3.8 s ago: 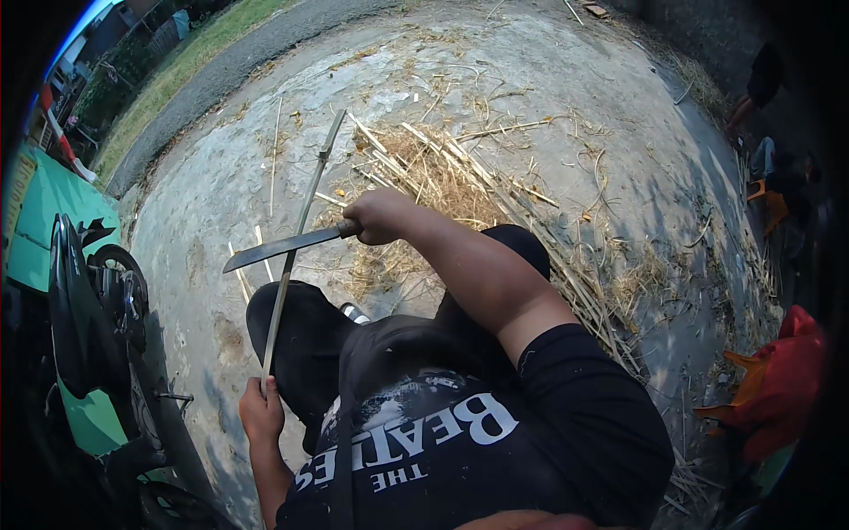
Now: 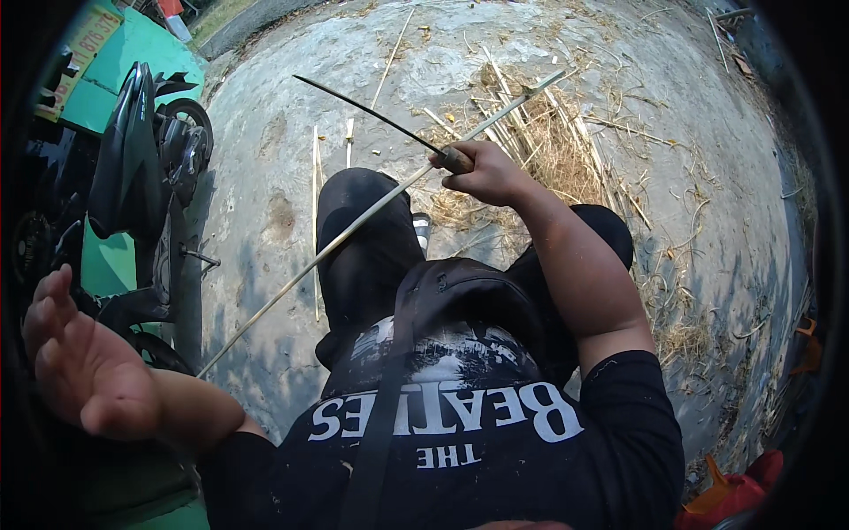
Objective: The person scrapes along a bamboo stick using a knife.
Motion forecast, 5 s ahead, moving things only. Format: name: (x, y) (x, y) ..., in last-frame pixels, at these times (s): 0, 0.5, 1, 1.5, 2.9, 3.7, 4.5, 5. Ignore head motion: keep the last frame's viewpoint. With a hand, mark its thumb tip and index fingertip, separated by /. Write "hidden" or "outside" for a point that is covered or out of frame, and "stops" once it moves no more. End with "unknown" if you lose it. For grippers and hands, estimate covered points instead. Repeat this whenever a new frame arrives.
long knife with wooden handle: (385, 121) (376, 127) (404, 123) (377, 175) (376, 166) (386, 147) (372, 194) (371, 167)
long thin bamboo stick: (382, 203) (372, 217) (379, 207) (370, 219) (371, 212) (371, 206) (366, 218) (362, 213)
left hand: (149, 326)/(114, 247) (309, 298)/(299, 303) (337, 283)/(325, 298) (335, 279)/(322, 294) (339, 269)/(327, 286) (340, 264)/(331, 282) stops
right hand: (447, 186)/(438, 164) (441, 175)/(438, 156) (470, 165)/(469, 160) (452, 187)/(456, 184) (450, 190)/(451, 184) (459, 170)/(459, 164) (451, 180)/(454, 175) (449, 174)/(451, 168)

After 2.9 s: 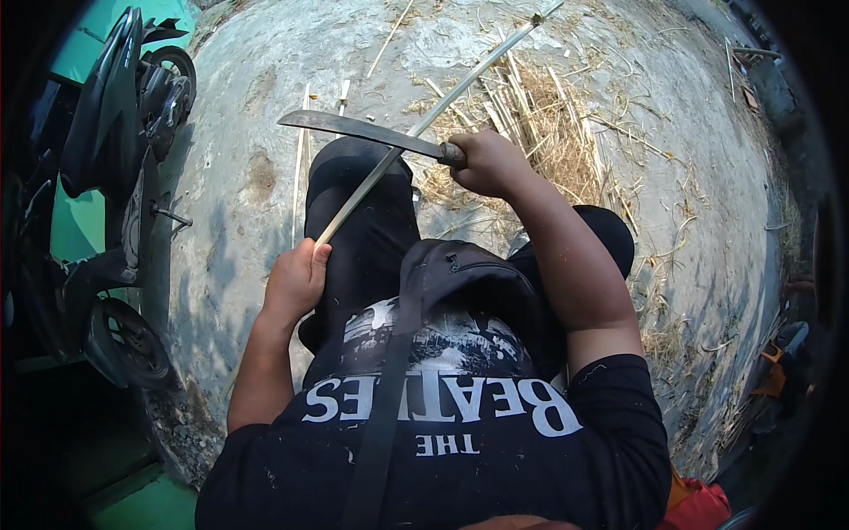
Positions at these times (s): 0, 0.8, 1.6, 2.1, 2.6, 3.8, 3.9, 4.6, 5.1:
long knife with wooden handle: (378, 134) (391, 114) (370, 165) (373, 135) (368, 142) (412, 91) (381, 116) (372, 139) (368, 146)
left hand: (328, 245)/(313, 263) (330, 240)/(317, 258) (329, 238)/(316, 258) (326, 237)/(318, 259) (328, 238)/(319, 259) (333, 235)/(320, 255) (332, 237)/(318, 258) (335, 230)/(322, 248) (335, 232)/(321, 250)
right hand: (457, 169)/(457, 162) (468, 149)/(468, 142) (459, 159)/(463, 153) (457, 152)/(460, 146) (456, 159)/(456, 155) (476, 144)/(471, 136) (460, 159)/(459, 152) stops

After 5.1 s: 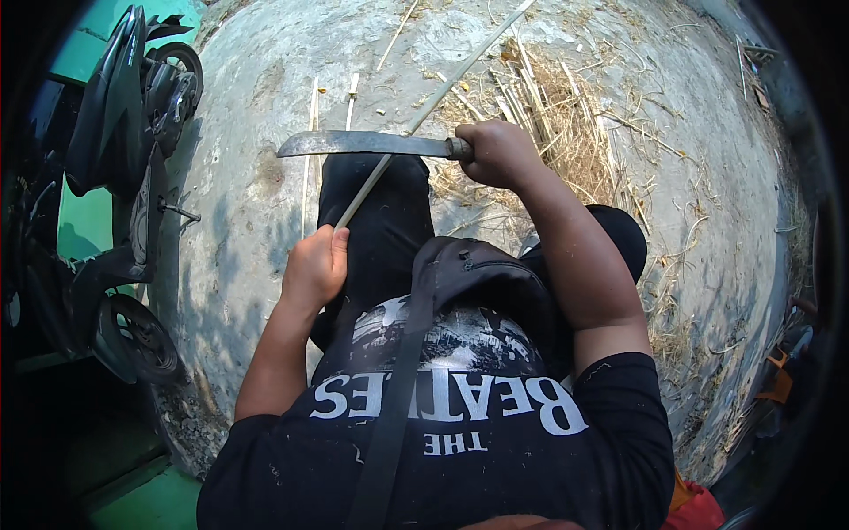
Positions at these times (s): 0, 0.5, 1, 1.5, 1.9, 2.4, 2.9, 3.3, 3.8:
long knife with wooden handle: (378, 143) (378, 125) (415, 77) (435, 68) (380, 136) (361, 184) (388, 151) (365, 179) (393, 146)
long thin bamboo stick: (373, 179) (374, 177) (374, 173) (378, 172) (377, 175) (382, 164) (380, 173) (381, 166) (378, 178)
right hand: (466, 157)/(469, 152) (467, 156)/(468, 149) (483, 134)/(485, 128) (488, 133)/(494, 130) (463, 169)/(462, 164) (450, 194)/(453, 176) (474, 162)/(475, 141) (447, 185)/(451, 157) (477, 163)/(493, 137)

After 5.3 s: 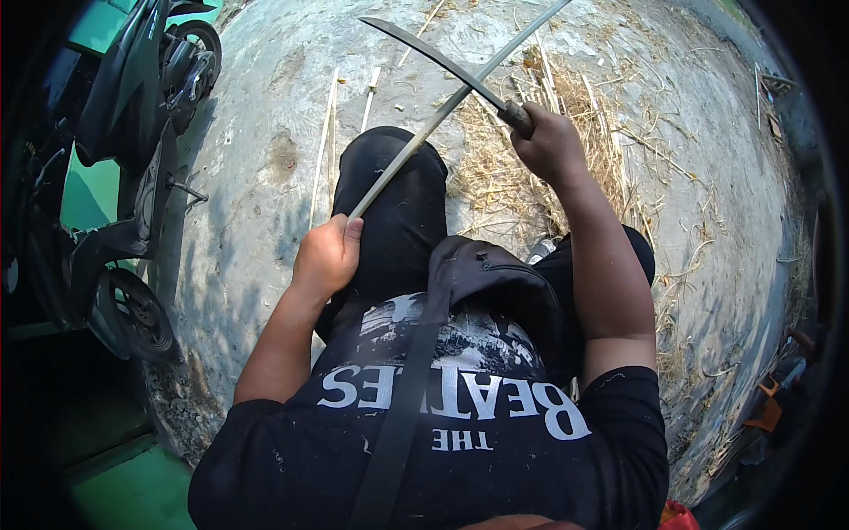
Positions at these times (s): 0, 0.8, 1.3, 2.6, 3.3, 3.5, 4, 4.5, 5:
long knife with wooden handle: (448, 65) (436, 78) (399, 124) (397, 138) (461, 59) (388, 145) (385, 151) (395, 125) (399, 138)
right hand: (506, 127)/(516, 127) (507, 127)/(512, 128) (485, 149)/(490, 146) (489, 147)/(495, 144) (517, 126)/(523, 127) (483, 154)/(488, 148) (477, 157)/(485, 152) (485, 145)/(490, 141) (490, 151)/(494, 147)

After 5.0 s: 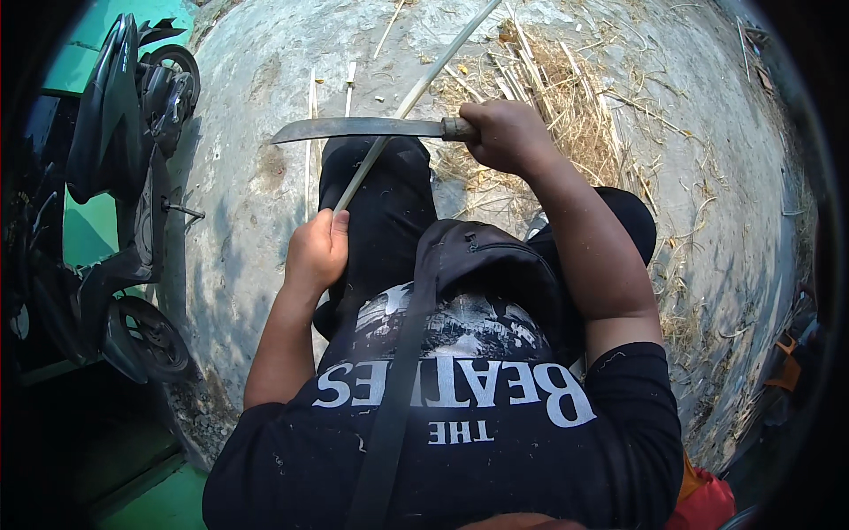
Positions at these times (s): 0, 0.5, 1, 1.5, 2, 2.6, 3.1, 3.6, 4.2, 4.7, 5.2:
long knife with wooden handle: (378, 127) (382, 102) (382, 122) (373, 132) (370, 122) (378, 121) (390, 87) (404, 67) (428, 48) (373, 121) (368, 124)
right hand: (472, 129)/(476, 125) (476, 120)/(480, 116) (479, 127)/(482, 121) (468, 130)/(472, 125) (466, 129)/(472, 123) (471, 132)/(474, 127) (472, 117)/(478, 117) (481, 116)/(484, 113) (487, 108)/(492, 107) (467, 137)/(468, 131) unknown

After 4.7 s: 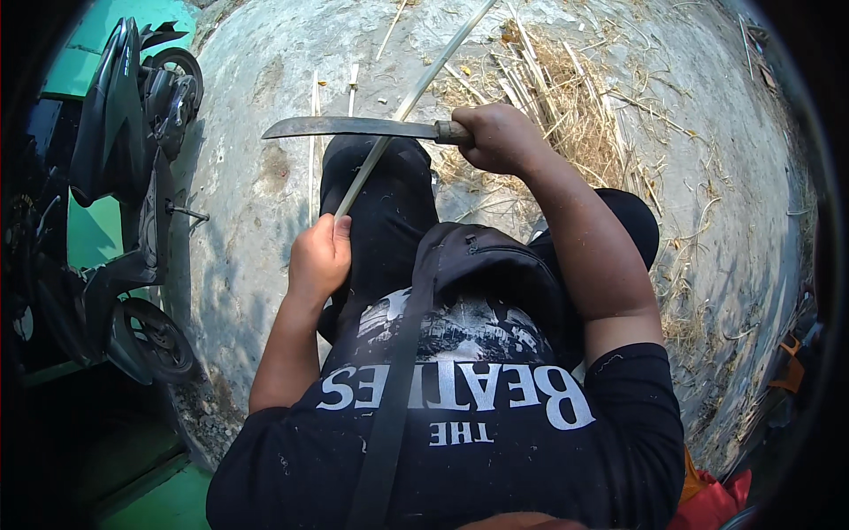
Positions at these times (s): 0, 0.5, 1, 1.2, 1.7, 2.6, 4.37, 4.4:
long knife with wooden handle: (371, 126) (367, 129) (363, 132) (391, 86) (371, 121) (363, 146) (438, 51) (437, 49)

